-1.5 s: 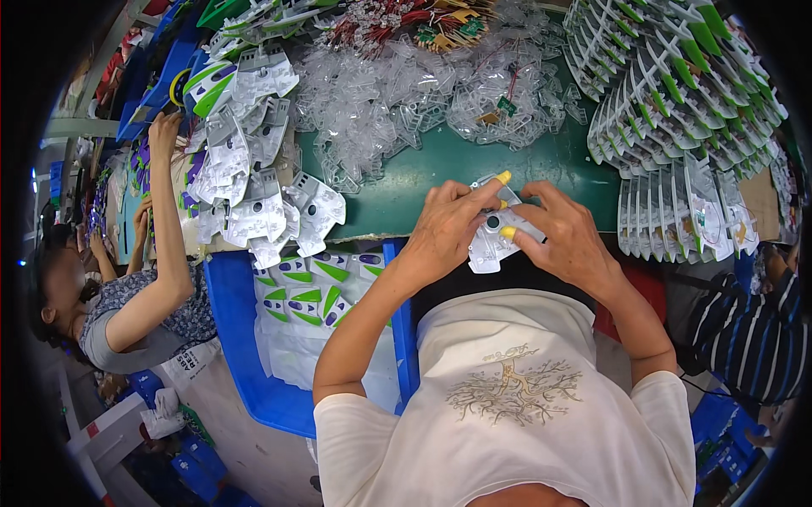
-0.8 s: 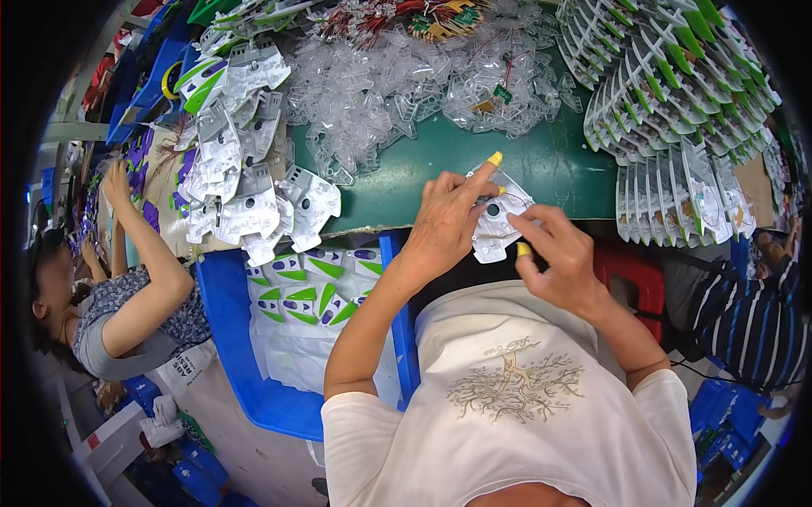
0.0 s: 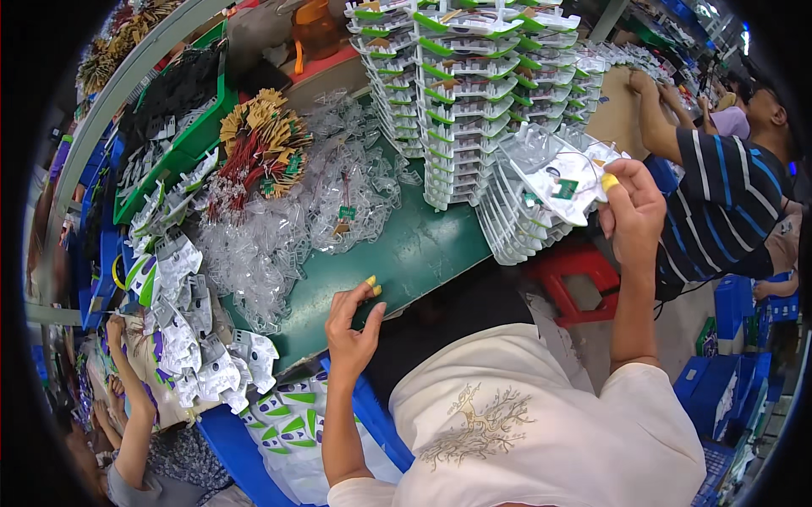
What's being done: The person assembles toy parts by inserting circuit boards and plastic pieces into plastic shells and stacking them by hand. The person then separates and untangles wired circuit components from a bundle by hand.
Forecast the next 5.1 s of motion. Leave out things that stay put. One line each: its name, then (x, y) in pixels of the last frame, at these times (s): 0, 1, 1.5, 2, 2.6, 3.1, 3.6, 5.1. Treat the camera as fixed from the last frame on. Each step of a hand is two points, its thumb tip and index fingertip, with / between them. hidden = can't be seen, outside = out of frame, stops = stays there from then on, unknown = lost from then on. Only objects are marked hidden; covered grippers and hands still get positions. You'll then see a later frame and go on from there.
white plastic toy shell: (258, 357) (258, 357) (258, 357) (258, 357) (258, 357) (258, 357) (253, 351) (364, 330)
small wired circuit board: (566, 189) (549, 178) stops
small wired circuit board: (346, 213) (364, 205) hidden hidden hidden hidden hidden hidden
left hand: (379, 306)/(369, 283) (385, 309)/(380, 295) (364, 312)/(363, 302) (364, 296)/(358, 274) (382, 306)/(374, 294) (383, 321)/(379, 309) (288, 363)/(272, 350) (329, 348)/(322, 333)
right hand: (607, 182)/(604, 168) (354, 183)/(369, 185) (315, 171)/(311, 167) (409, 272)/(406, 270) (405, 304)/(397, 292) (397, 314)/(390, 312) (394, 309)/(388, 306) (392, 306)/(373, 308)

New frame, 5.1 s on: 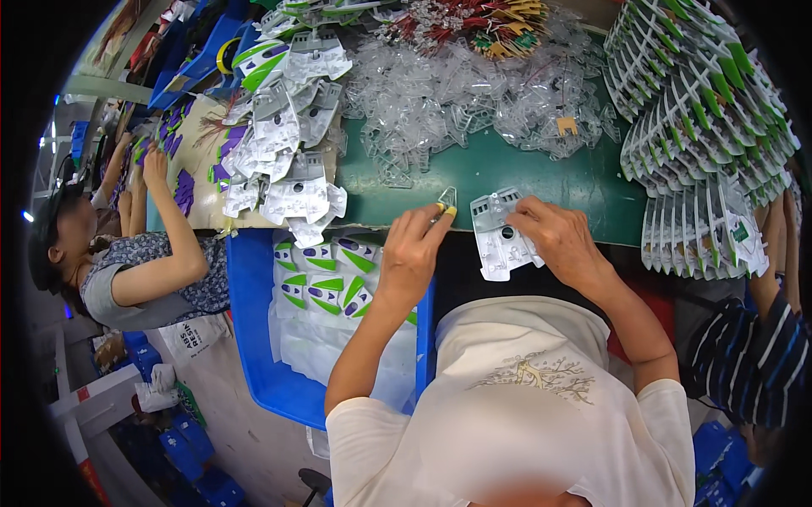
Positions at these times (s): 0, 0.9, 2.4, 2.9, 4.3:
white plastic toy shell: (505, 234) (508, 233) (523, 237) (754, 273) hidden
clear plastic piece: (447, 200) (495, 200) hidden hidden hidden
left hand: (442, 229)/(447, 211) (494, 232)/(499, 213) (490, 221)/(508, 180) (468, 202)/(469, 171) (367, 221)/(329, 201)
right hand: (532, 229)/(516, 219) (531, 238)/(532, 220) (556, 249)/(558, 231) (763, 301)/(770, 292) (564, 92)/(575, 93)

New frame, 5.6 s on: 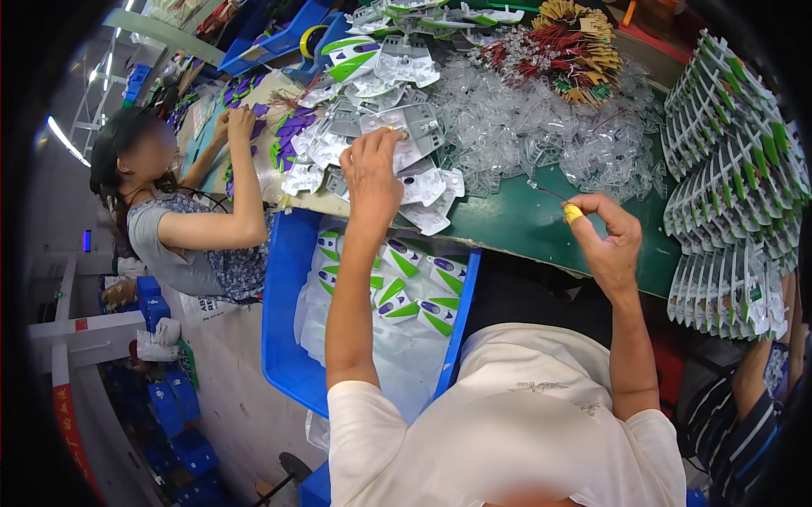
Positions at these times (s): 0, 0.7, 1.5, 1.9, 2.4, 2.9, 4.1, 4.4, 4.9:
white plastic toy shell: (421, 185) (421, 185) (421, 185) (421, 185) (421, 185) (447, 181) (578, 263) (580, 266) (586, 271)
white plastic toy shell: (406, 133) (433, 113) stops
clear plastic piece: hidden hidden hidden hidden hidden hidden hidden (550, 211) (572, 239)
left hand: (384, 170)/(401, 138) (439, 149)/(446, 122) (553, 229)/(553, 218) (553, 249)/(553, 231) (517, 264)/(516, 229) (428, 207)/(434, 194) (567, 209)/(580, 197) (532, 229)/(559, 215) (556, 255)/(566, 240)
right hand: (574, 214)/(570, 207) (589, 217)/(582, 206) (590, 250)/(586, 236) (569, 249)/(567, 240) (553, 268)/(548, 261) (603, 273)/(605, 268) (593, 273)/(589, 262) stops

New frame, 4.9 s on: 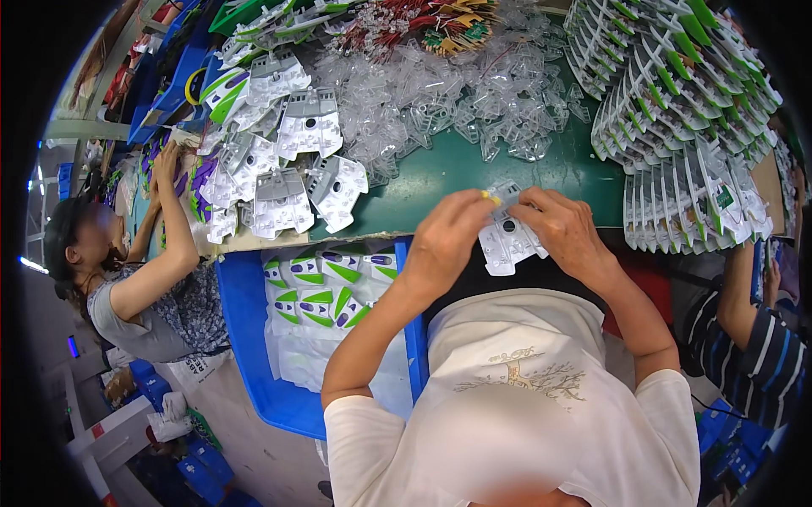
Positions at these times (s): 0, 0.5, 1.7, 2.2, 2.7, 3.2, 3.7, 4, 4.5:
white plastic toy shell: (510, 228) (510, 229) (513, 231) (513, 227) (511, 230) (518, 232) (718, 225) hidden hidden
small wired circuit board: hidden hidden (589, 214) (542, 274) (503, 251) (507, 258) (704, 261) hidden hidden
left hand: (480, 219)/(484, 200) (489, 224)/(497, 209) (494, 215)/(512, 179) (493, 215)/(520, 175) (487, 213)/(517, 174) (496, 209)/(481, 164) (596, 238)/(588, 164) (569, 254)/(573, 209) (547, 262)/(550, 235)
right hand: (534, 222)/(519, 210) (530, 215)/(531, 207) (531, 234)/(531, 213) (556, 238)/(540, 229) (544, 256)/(541, 243) (556, 248)/(565, 238) (746, 265)/(755, 256) (769, 218)/(770, 207) (609, 242)/(617, 229)

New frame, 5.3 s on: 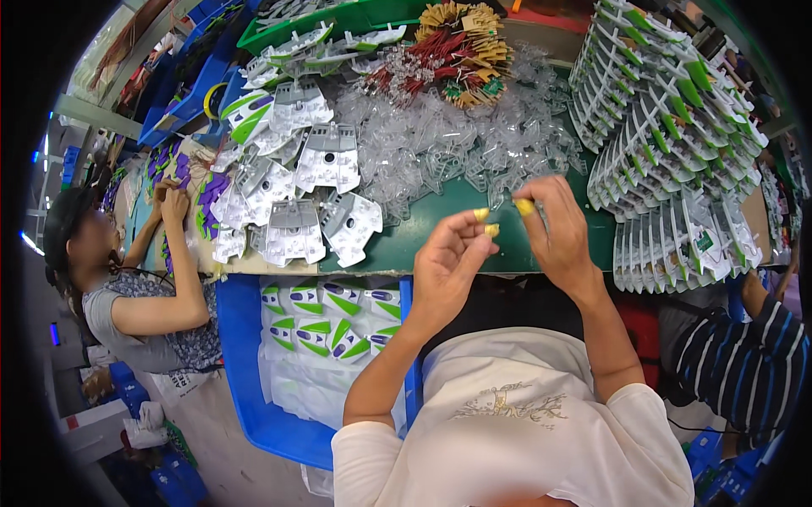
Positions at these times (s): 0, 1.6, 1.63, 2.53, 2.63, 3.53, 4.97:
white plastic toy shell: (350, 226) (342, 220) (338, 220) (462, 258) (463, 258) (455, 270) (495, 267)
small wired circuit board: hidden (563, 268) (560, 269) (533, 223) (533, 225) (531, 247) hidden
left hand: (485, 243)/(485, 216) (359, 238)/(347, 216) (356, 237)/(345, 216) (472, 295)/(474, 272) (479, 296)/(473, 275) (385, 266)/(390, 244) (476, 262)/(498, 219)
right hand: (525, 204)/(525, 193) (491, 272)/(489, 262) (489, 275)/(487, 266) (479, 262)/(481, 254) (483, 264)/(479, 256) (472, 266)/(475, 264) (528, 268)/(518, 255)

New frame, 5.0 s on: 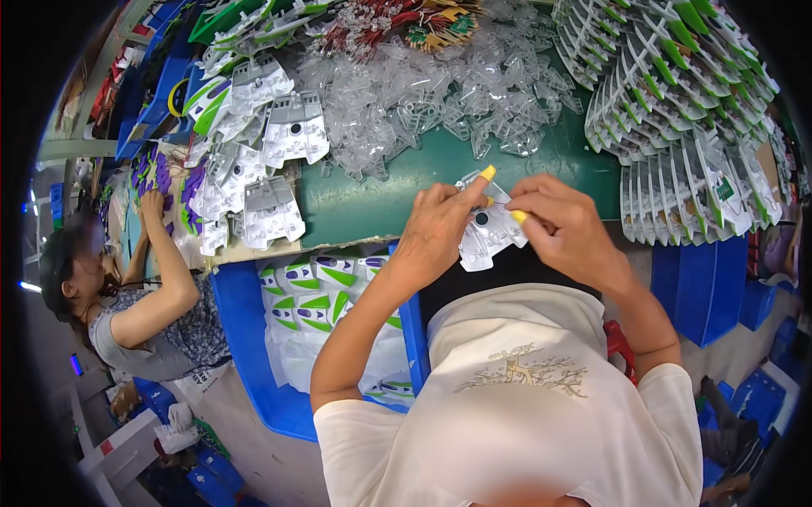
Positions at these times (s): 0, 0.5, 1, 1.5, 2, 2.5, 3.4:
white plastic toy shell: (486, 223) (486, 226) (486, 225) (716, 210) (742, 195) (742, 195) hidden
small wired circuit board: hidden hidden (470, 242) (693, 226) hidden hidden hidden
left hand: (467, 219)/(484, 169) (466, 221)/(479, 171) (451, 214)/(463, 169) (471, 203)/(474, 167) (488, 213)/(490, 186) (434, 99)/(430, 82) (400, 200)/(399, 171)
right hand: (524, 221)/(511, 208) (514, 242)/(502, 232) (520, 231)/(523, 213) (746, 239)/(756, 227) (761, 228)/(767, 221) (659, 251)/(680, 244) (555, 224)/(559, 207)

